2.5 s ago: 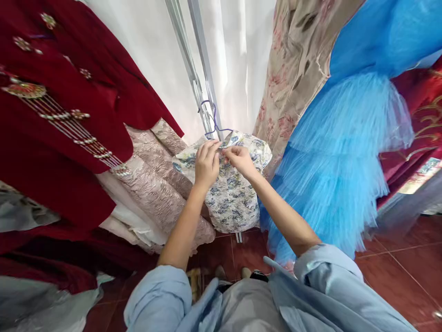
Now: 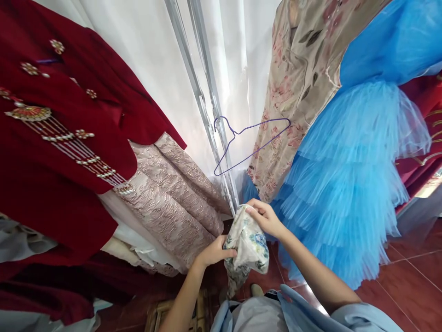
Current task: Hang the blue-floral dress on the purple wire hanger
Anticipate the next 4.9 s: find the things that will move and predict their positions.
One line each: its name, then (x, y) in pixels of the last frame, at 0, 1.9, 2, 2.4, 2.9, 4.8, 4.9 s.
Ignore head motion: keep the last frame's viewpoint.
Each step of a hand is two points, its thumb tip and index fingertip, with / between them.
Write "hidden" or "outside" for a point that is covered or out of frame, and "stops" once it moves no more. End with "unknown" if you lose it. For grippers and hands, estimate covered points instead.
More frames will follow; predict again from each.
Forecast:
white blue-floral dress: (247, 247) (229, 207) (228, 199) (224, 197) (220, 194) (238, 207) (233, 205)
purple wire hanger: (245, 142) hidden (226, 151) (224, 149) (222, 147) (215, 150) (215, 150)
right hand: (247, 208)/(245, 213) (281, 184)/(280, 183) (276, 157)/(276, 157) unknown

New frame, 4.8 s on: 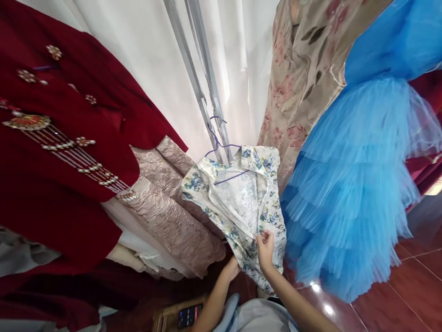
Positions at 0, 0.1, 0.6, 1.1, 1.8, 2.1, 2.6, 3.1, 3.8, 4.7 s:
white blue-floral dress: (242, 210) (236, 207) (228, 207) (228, 206) (232, 196) (229, 202) (225, 203) (221, 208) (219, 192) (231, 196)
left hand: (246, 248)/(251, 248) (244, 254)/(248, 251) (231, 254)/(237, 253) (221, 252)/(224, 253) (247, 259)/(250, 260) (249, 259)/(248, 266) (236, 259)/(237, 262) (218, 171)/(225, 167) (198, 152)/(201, 154) (217, 186)/(223, 174)
right hand: (256, 234)/(260, 232) (251, 240)/(253, 237) (231, 242)/(235, 250) (236, 248)/(238, 254) (246, 248)/(249, 258) (229, 198)/(231, 206) (219, 158)/(221, 167) (223, 173)/(227, 177) (225, 193)/(229, 198) (234, 215)/(236, 219)

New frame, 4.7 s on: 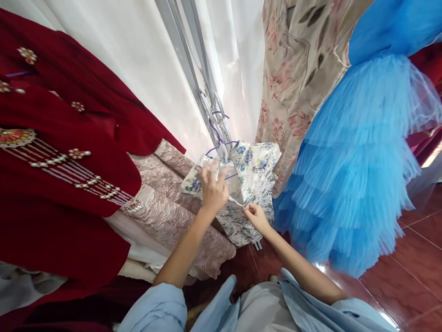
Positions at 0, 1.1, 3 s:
white blue-floral dress: (240, 192) (229, 214) (250, 224)
purple wire hanger: (222, 148) (222, 148) (203, 147)
left hand: (226, 184)/(231, 171) (191, 197)/(199, 209) (206, 222)/(206, 227)
right hand: (245, 211)/(247, 215) (235, 234)/(236, 223) (253, 162)/(249, 162)

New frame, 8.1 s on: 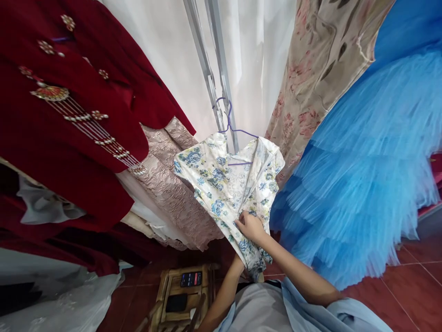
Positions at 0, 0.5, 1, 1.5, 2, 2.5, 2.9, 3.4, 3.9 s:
white blue-floral dress: (231, 194) (229, 189) (230, 187) (227, 187) (226, 191) (224, 188) (224, 178) (223, 188) (241, 205)
left hand: (244, 238)/(247, 234) (243, 243)/(242, 235) (236, 239)/(236, 232) (246, 245)/(248, 235) (202, 197)/(195, 188) (226, 141)/(228, 147) (208, 125)/(211, 132) (173, 156)/(183, 157) (197, 189)/(203, 192)
right hand: (237, 221)/(241, 221) (229, 215)/(231, 214) (224, 206)/(224, 212) (228, 130)/(227, 137) (228, 148)/(228, 157) (226, 150)/(225, 159) (229, 196)/(229, 200) (224, 212)/(226, 210) (210, 218)/(213, 195)

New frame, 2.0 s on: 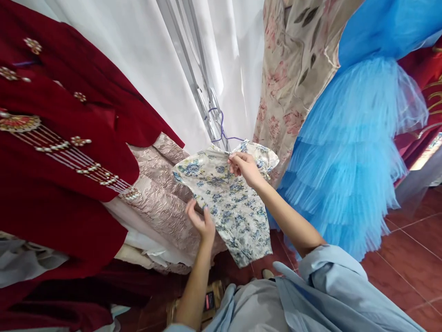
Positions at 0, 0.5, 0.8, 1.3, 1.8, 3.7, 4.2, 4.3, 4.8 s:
white blue-floral dress: (231, 198) (229, 196) (226, 186) (225, 196) (247, 209) (237, 215) (241, 190) (239, 189) (234, 186)
left hand: (208, 209)/(198, 201) (225, 149)/(227, 154) (207, 135)/(209, 142) (167, 173)/(178, 172) (200, 202)/(205, 204) unknown
right hand: (227, 155)/(229, 164) (225, 158)/(225, 166) (231, 203)/(232, 207) (230, 220)/(231, 218) (218, 229)/(216, 205) (285, 208)/(280, 203) (269, 133)/(266, 137) unknown

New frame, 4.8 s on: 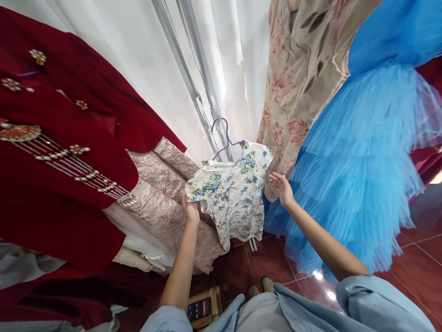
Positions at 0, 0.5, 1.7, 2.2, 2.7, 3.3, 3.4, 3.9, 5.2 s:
white blue-floral dress: (233, 194) (242, 202) (274, 253) (230, 217) (238, 197) (225, 194) (225, 192) (225, 195) (225, 201)
purple wire hanger: (228, 148) (228, 148) (228, 207) (201, 162) (212, 158) stops
left hand: (187, 194)/(190, 188) (225, 190)/(227, 178) unknown
right hand: (279, 176)/(269, 175) (228, 165)/(227, 163) (262, 201)/(257, 206) (233, 151)/(223, 143) (274, 180)/(268, 182) (237, 212)/(237, 214) (235, 212)/(236, 214) (234, 210)/(235, 209) (214, 167)/(216, 174)

